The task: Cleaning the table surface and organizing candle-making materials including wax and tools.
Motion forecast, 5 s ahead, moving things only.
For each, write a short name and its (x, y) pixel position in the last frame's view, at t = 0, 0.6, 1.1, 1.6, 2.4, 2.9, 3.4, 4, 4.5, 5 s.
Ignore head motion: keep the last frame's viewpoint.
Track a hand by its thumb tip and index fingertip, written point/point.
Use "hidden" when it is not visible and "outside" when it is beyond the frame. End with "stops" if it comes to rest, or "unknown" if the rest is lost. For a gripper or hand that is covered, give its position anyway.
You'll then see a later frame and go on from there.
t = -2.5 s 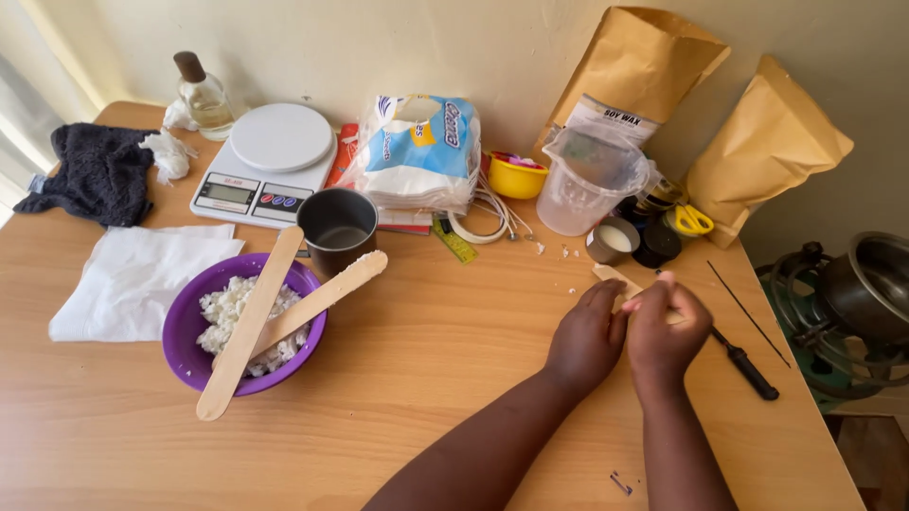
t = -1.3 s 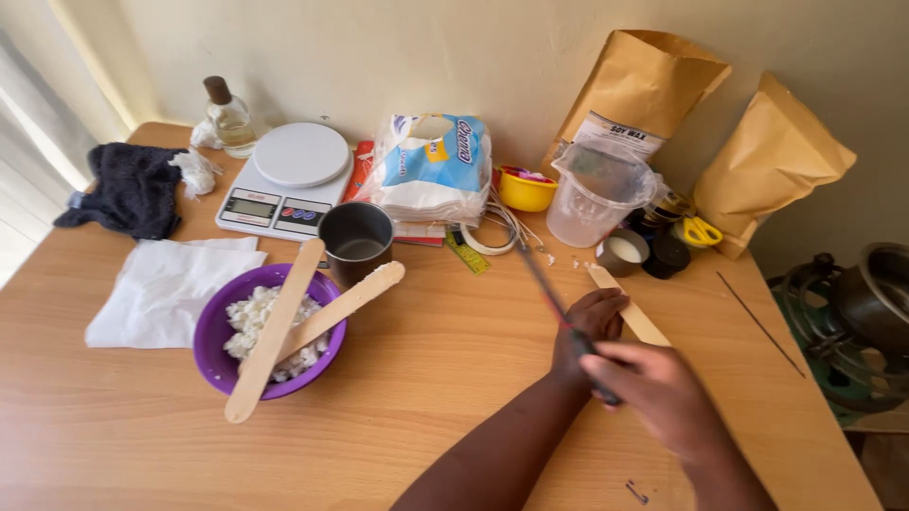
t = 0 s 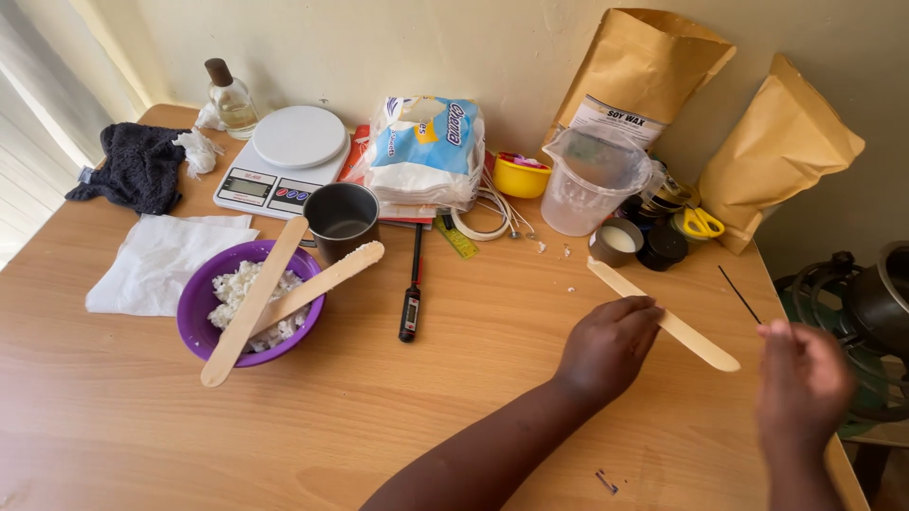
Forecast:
thin dark metal rod: (753, 312) (759, 321) (545, 284) (452, 271) (448, 287) stops
flat wooden craft stick: (663, 317) (659, 310) (664, 313) (648, 304) (694, 319) (813, 342) (818, 337) (822, 333) (825, 334) (832, 341)
left hand: (657, 323)/(661, 310) (654, 318)/(657, 304) (647, 328)/(651, 308) (644, 310)/(648, 303) (685, 326)/(690, 315) (802, 349)/(821, 352) (811, 346)/(820, 339) (808, 341)/(820, 338) (811, 341)/(823, 337) (812, 346)/(827, 344)
right hand: (779, 327)/(768, 325) (765, 343)/(769, 352) (571, 314)/(568, 295) (456, 311)/(454, 284) (697, 363)/(786, 338) (831, 345)/(807, 350) (839, 343)/(817, 352) (841, 341)/(816, 340) (845, 335)/(818, 337) (848, 341)/(827, 343)

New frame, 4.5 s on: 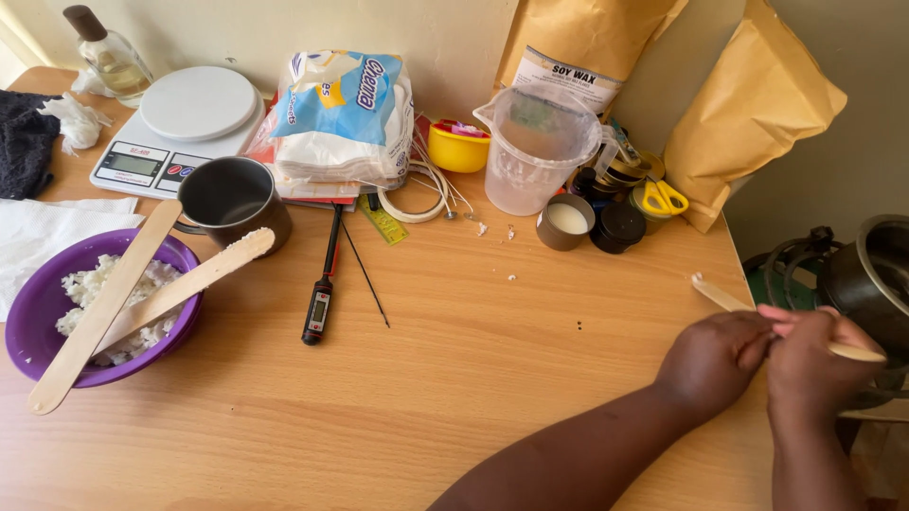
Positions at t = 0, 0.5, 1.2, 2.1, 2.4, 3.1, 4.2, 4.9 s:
flat wooden craft stick: (784, 326) (790, 335) (806, 331) (810, 326) (818, 335) (807, 338) (815, 338) (775, 357)
left hand: (766, 335)/(781, 330) (766, 342)/(784, 339) (777, 406)/(782, 309) (760, 393)/(799, 320) (771, 398)/(785, 314) (762, 391)/(786, 317) (762, 386)/(785, 313) (761, 398)/(780, 350)
right hand: (807, 327)/(776, 328) (809, 334)/(785, 337) (841, 324)/(796, 318) (843, 316)/(795, 320) (846, 320)/(799, 323) (842, 340)/(811, 352) (844, 326)/(795, 331) (831, 384)/(823, 396)

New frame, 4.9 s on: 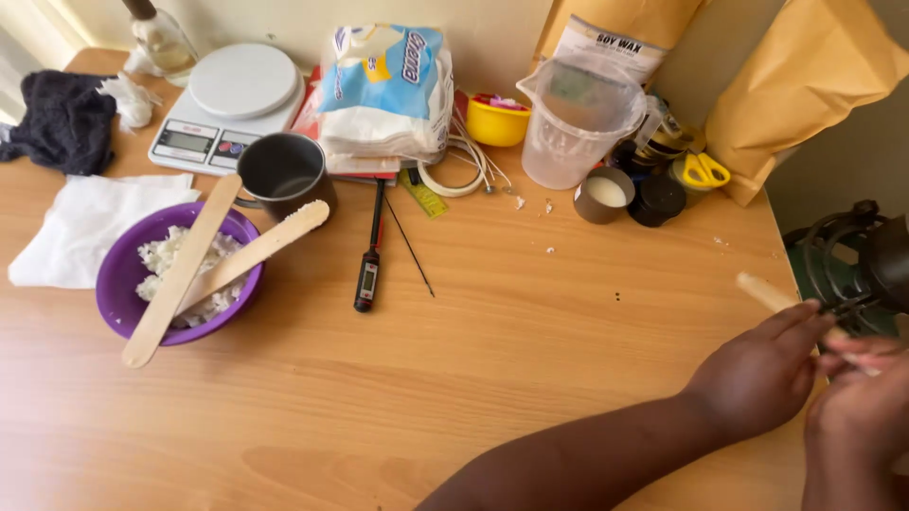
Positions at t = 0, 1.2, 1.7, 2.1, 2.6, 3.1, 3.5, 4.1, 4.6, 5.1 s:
flat wooden craft stick: (821, 325) (776, 368) (766, 360) (767, 362) (764, 360) (757, 352) (765, 360) (790, 383) outside outside
left hand: (808, 362)/(830, 316) (732, 368)/(743, 354) (729, 364)/(739, 349) (736, 360)/(740, 354) (726, 358)/(734, 342) (712, 354)/(725, 335) (716, 363)/(734, 346) (741, 386)/(759, 351) (599, 311)/(611, 322) (223, 347)/(270, 342)
right hand: (876, 353)/(866, 365) (794, 364)/(771, 368) (793, 353)/(774, 364) (801, 349)/(773, 367) (787, 351)/(759, 361) (773, 351)/(749, 357) (783, 356)/(756, 360) (832, 394)/(799, 392) outside outside

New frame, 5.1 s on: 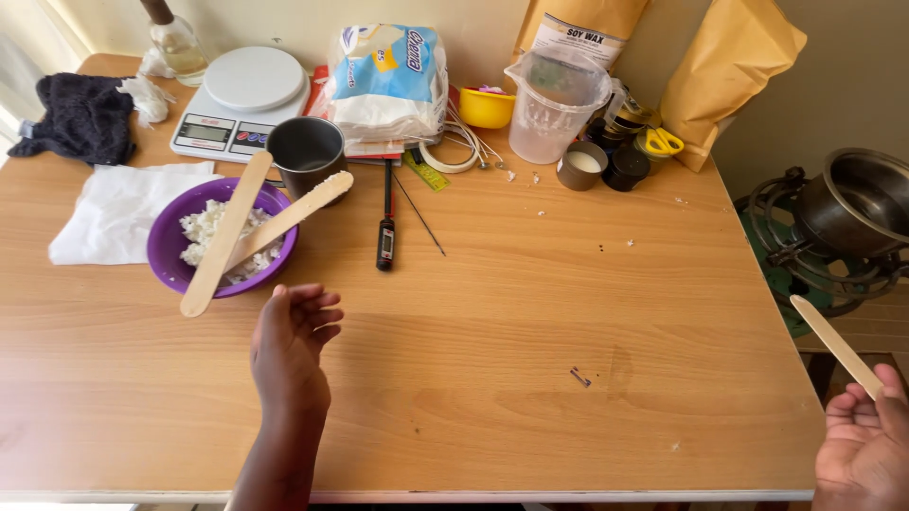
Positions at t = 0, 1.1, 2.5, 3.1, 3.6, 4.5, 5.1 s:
flat wooden craft stick: (848, 358) (395, 339) (225, 241) stops
crumpled white tissue: (146, 99) (146, 99) (138, 76) (444, 242) (758, 228) (704, 201) (721, 207)
left hand: (280, 293)/(317, 290) (374, 342)/(382, 344) (121, 87)/(123, 95) (434, 255)/(435, 241) (520, 291)/(540, 291) (454, 291)/(474, 281) (454, 292)/(466, 290)
right hand: (886, 387)/(882, 369) (386, 419)/(374, 388) (294, 333)/(285, 325) (460, 237)/(451, 223) (754, 230)/(767, 214) (709, 212)/(701, 195) (729, 215)/(742, 204)

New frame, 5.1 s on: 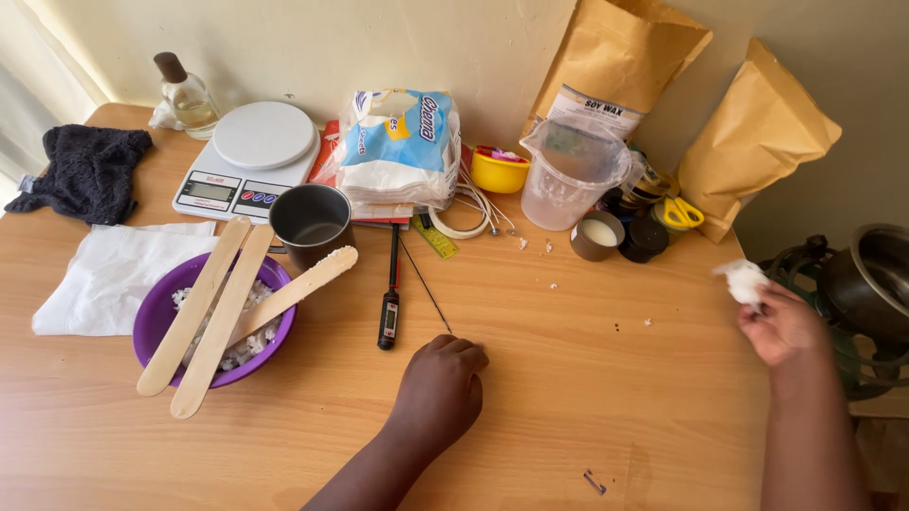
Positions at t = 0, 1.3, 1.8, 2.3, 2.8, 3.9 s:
crumpled white tissue: (744, 281) (620, 312) (537, 274) (538, 238) (518, 247) (541, 232)
right hand: (753, 290)/(768, 280) (628, 324)/(620, 302) (546, 276)/(548, 259) (557, 247)/(546, 226) (548, 249)/(517, 239) (556, 235)/(556, 219)

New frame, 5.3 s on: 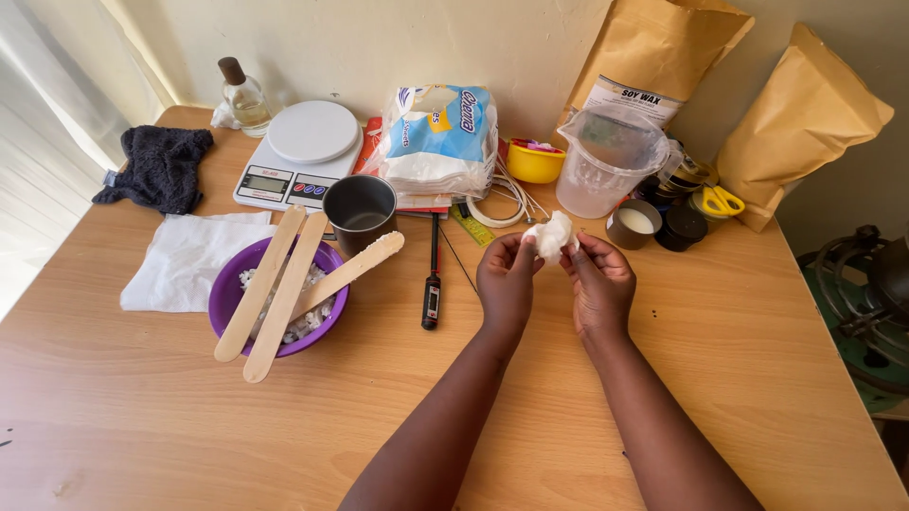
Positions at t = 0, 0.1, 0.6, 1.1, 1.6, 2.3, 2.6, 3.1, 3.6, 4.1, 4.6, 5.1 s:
crumpled white tissue: (550, 236) (546, 236) (543, 229) (540, 231) (545, 252) (586, 244) (573, 251) (563, 253) (563, 250) (544, 244) (544, 248) (537, 240)
left hand: (533, 238)/(533, 236) (523, 235)/(524, 233) (505, 226)/(506, 226) (501, 218)/(502, 218) (548, 238)/(544, 235) (509, 310)/(514, 311) (518, 321)/(524, 327) stops
right hand: (571, 246)/(580, 236) (572, 247)/(580, 235) (585, 246)/(593, 234) (578, 253)/(582, 236) (544, 252)/(556, 230) (600, 227)/(610, 223) (585, 244)/(598, 237) (563, 259)/(569, 234) (549, 258)/(572, 235) (533, 248)/(551, 235) (557, 244)/(561, 233) (534, 238)/(552, 235)

